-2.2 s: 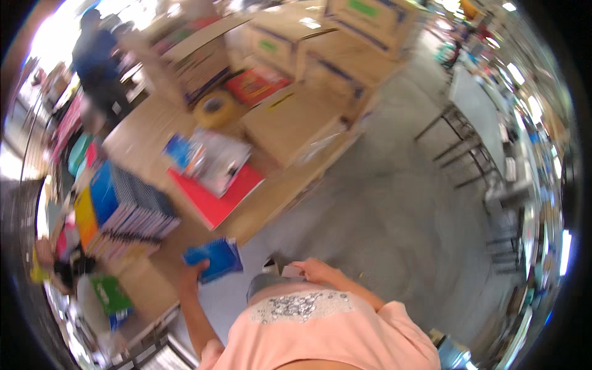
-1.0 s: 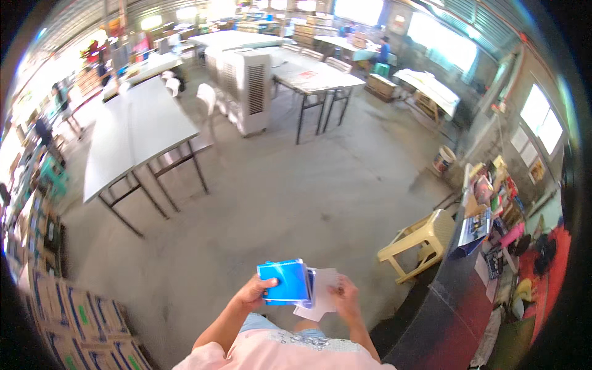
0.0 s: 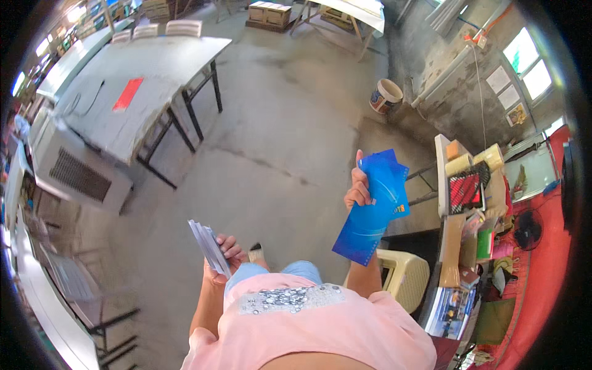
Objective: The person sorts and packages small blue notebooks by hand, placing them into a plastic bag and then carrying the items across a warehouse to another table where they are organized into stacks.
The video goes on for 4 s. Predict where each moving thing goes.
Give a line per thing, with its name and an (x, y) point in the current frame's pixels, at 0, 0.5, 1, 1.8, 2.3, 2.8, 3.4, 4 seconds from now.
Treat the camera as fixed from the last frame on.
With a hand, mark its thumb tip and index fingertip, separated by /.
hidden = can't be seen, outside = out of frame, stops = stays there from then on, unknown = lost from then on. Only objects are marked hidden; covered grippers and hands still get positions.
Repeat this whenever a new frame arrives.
bunch of small blue unbound notebooks: (210, 248) (260, 79) (249, 28) outside outside outside outside (141, 5)
loose blue notebook covers: (375, 205) (336, 74) (284, 32) (244, 3) outside outside outside outside
left hand: (214, 241)/(217, 243) (249, 73)/(258, 80) (239, 25)/(250, 28) outside/(234, 1) outside/(210, 0) outside outside (139, 4)/(139, 6)
right hand: (387, 173)/(360, 153) (342, 62)/(329, 53) (285, 28)/(276, 25) (247, 0)/(239, 5) outside outside outside outside

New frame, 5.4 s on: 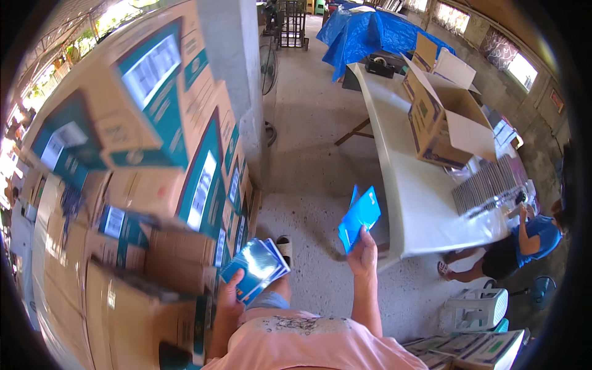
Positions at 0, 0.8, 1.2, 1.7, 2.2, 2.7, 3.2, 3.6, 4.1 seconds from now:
bunch of small blue unbound notebooks: (254, 269) (313, 74) (299, 37) (349, 40) (387, 58) (433, 78) (455, 87) (472, 99) (481, 108)
loose blue notebook covers: (359, 218) (340, 61) (321, 55) (352, 58) (386, 70) (429, 86) (454, 97) (468, 110) (497, 123)
left hand: (240, 269)/(245, 263) (306, 71)/(306, 77) (296, 40)/(299, 40) (347, 39)/(350, 41) (387, 56)/(389, 63) (434, 75)/(435, 83) (457, 83)/(458, 92) (473, 97)/(474, 105) (481, 104)/(481, 109)
right hand: (366, 226)/(359, 218) (347, 58)/(344, 58) (328, 47)/(325, 50) (354, 50)/(355, 52) (391, 62)/(393, 65) (436, 82)/(438, 84) (456, 91)/(459, 93) (470, 104)/(473, 106) (500, 118)/(501, 117)

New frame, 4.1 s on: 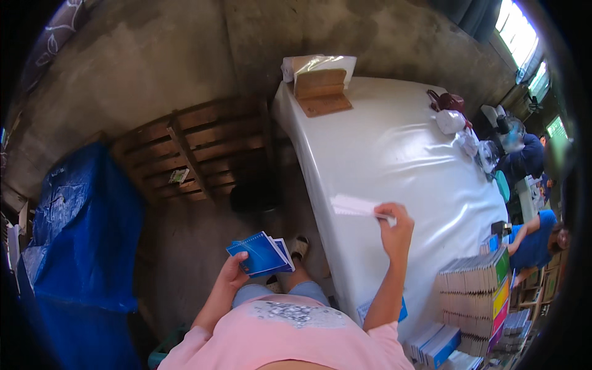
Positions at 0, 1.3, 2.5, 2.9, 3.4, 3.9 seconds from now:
bunch of small blue unbound notebooks: (260, 254) (258, 158) outside (387, 364) stops
loose blue notebook covers: (356, 206) (351, 83) stops
left hand: (247, 253)/(255, 243) (248, 153)/(256, 155) outside (363, 366)/(381, 349) (360, 366)/(379, 348) (353, 366)/(378, 353)
right hand: (383, 217)/(380, 210) (344, 213)/(347, 208) outside (382, 367)/outside outside (412, 360)/(418, 363)

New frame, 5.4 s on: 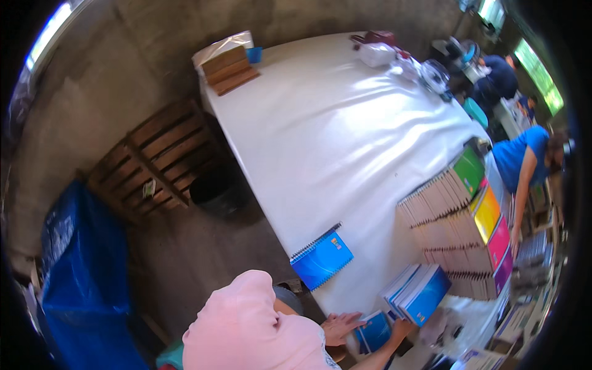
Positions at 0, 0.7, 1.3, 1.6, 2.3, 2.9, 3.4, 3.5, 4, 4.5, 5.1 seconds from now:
bunch of small blue unbound notebooks: (373, 332) (373, 332) (373, 332) (373, 332) (373, 332) (373, 332) (387, 327) (392, 334) (395, 361) stops
single blue hole-punched notebook: hidden hidden hidden hidden (388, 314) (373, 321) (358, 319) (358, 320) (364, 336) stops
black spiral binding coil: hidden hidden hidden hidden (439, 353) hidden hidden hidden (370, 354) (389, 361) (380, 356)
left hand: (340, 339)/(364, 321) (365, 330)/(369, 322) (357, 325)/(359, 320) (358, 317)/(360, 308) (383, 312)/(382, 292) (366, 320)/(367, 305) (351, 316)/(352, 304) (352, 318)/(353, 306) (357, 334)/(372, 312) (368, 349)/(367, 340) (373, 345)/(369, 337)
right hand: (395, 317)/(403, 312) (420, 343)/(431, 338) (405, 355)/(417, 354) (412, 352)/(421, 349) (436, 355)/(442, 353) (381, 351)/(400, 346) (376, 335)/(401, 317) (382, 342)/(407, 325) (369, 348)/(378, 340) (379, 360)/(393, 352) (380, 353)/(383, 349)

